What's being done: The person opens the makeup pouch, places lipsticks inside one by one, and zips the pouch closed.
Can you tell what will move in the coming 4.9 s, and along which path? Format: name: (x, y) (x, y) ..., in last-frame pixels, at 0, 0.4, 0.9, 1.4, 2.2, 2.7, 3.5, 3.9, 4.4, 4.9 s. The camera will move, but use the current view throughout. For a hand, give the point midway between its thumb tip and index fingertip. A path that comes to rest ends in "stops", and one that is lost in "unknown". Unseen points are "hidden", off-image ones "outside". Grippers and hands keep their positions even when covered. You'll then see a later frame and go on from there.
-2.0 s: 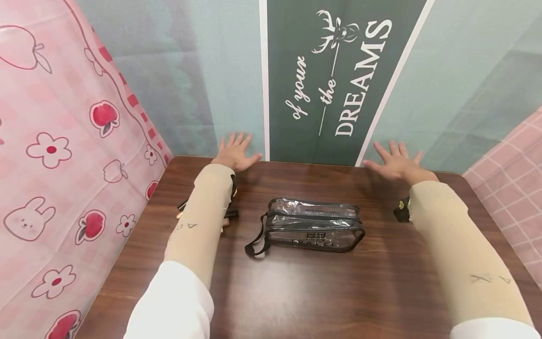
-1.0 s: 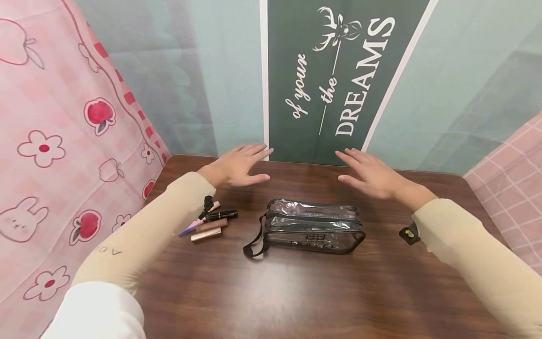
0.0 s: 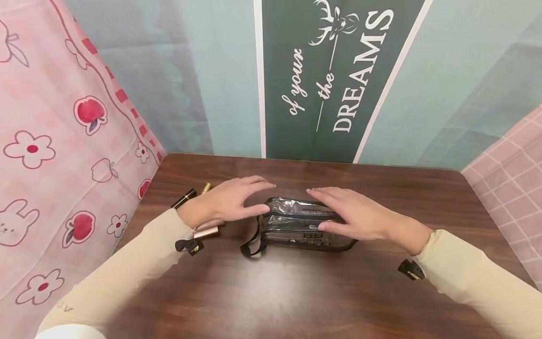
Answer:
left hand: (278, 198) (282, 215) (281, 217) (279, 223) (275, 221) (273, 215) (276, 211) (278, 210) (281, 209) (287, 209)
right hand: (319, 210) (319, 218) (320, 219) (321, 219) (326, 213) (325, 211) (330, 212) (332, 197) (313, 188) (295, 194)

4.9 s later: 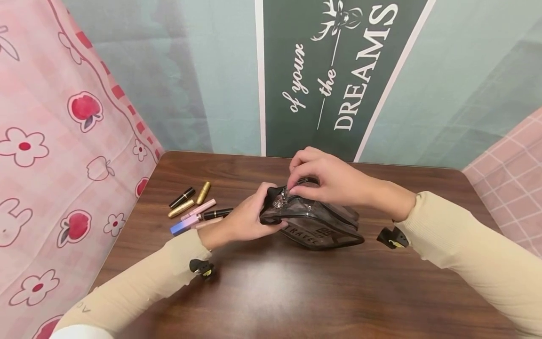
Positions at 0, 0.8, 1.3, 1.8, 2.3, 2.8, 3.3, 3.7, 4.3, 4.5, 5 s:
left hand: (288, 209) (293, 210) (295, 213) (296, 211) (298, 208) (301, 207) (297, 212) (295, 214) (292, 216) stops
right hand: (297, 193) (294, 205) (297, 210) (294, 209) (301, 203) (306, 204) (301, 197) (300, 198) (299, 198) (300, 197) (302, 193)

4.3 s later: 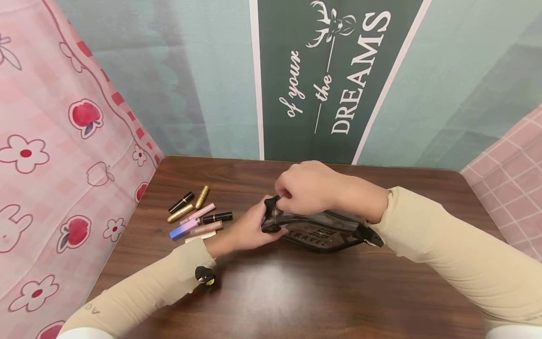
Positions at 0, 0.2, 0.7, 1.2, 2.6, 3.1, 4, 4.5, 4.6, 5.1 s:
left hand: (289, 220) (288, 220) (287, 219) (284, 218) (278, 223) (275, 222) (291, 216) (296, 211) stops
right hand: (294, 202) (295, 201) (297, 197) (304, 193) (315, 204) (318, 207) (312, 211) (310, 211) (312, 212) (318, 211)

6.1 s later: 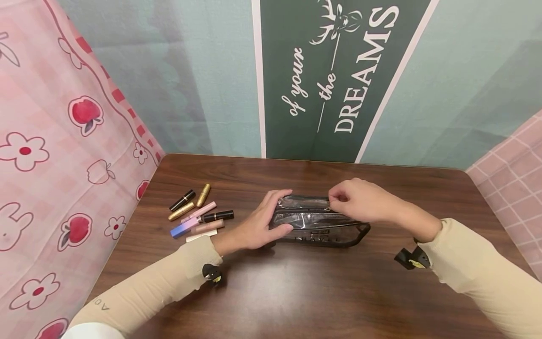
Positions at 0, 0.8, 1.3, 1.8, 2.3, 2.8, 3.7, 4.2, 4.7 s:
right hand: (347, 206) (365, 205) (375, 207) (386, 212) (391, 217) (391, 219) (381, 225) (379, 228) (375, 221)

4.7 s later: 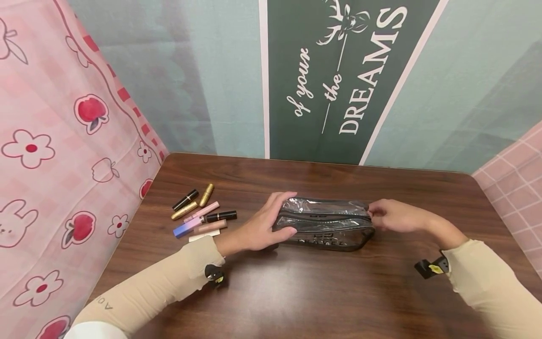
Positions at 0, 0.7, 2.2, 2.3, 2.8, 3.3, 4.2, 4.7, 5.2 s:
left hand: (302, 214) (302, 213) (302, 212) (302, 213) (303, 212) (296, 199) (272, 189) (252, 185) (217, 172)
right hand: (380, 224) (375, 210) (362, 219) stops

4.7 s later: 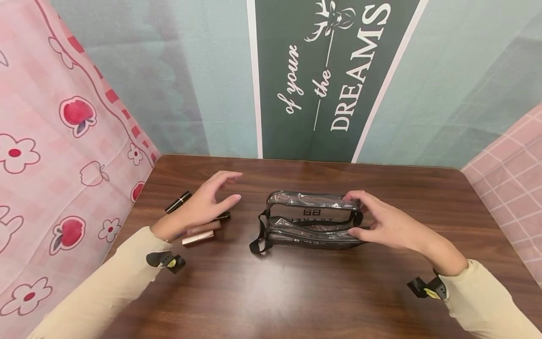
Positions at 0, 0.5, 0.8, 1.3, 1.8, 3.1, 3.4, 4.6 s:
left hand: (244, 186) (209, 174) (191, 176) (179, 188) (178, 200) (180, 204) (181, 205) (178, 200)

